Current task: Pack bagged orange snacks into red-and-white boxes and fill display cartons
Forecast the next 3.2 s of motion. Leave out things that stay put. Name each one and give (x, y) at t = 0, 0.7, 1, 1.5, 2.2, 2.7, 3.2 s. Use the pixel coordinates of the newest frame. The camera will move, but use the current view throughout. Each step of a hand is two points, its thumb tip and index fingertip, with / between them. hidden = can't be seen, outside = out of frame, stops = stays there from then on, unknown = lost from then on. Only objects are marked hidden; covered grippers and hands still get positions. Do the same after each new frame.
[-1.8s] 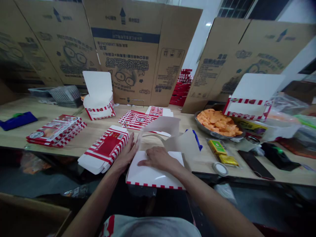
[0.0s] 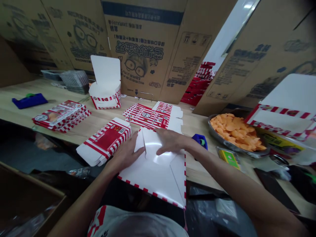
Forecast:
red-and-white display carton with white lid: (156, 166) (151, 164) (164, 167) (99, 42) (101, 75) stops
left hand: (142, 147)/(138, 132) (139, 198)/(142, 195) (136, 223)/(149, 196) (102, 89)/(104, 91) (114, 112)/(113, 113) (144, 130)/(145, 122) (143, 131)/(145, 122)
right hand: (157, 154)/(152, 133) (155, 148)/(153, 140) (172, 146)/(163, 131) (103, 65)/(96, 58) (124, 98)/(126, 93) unknown

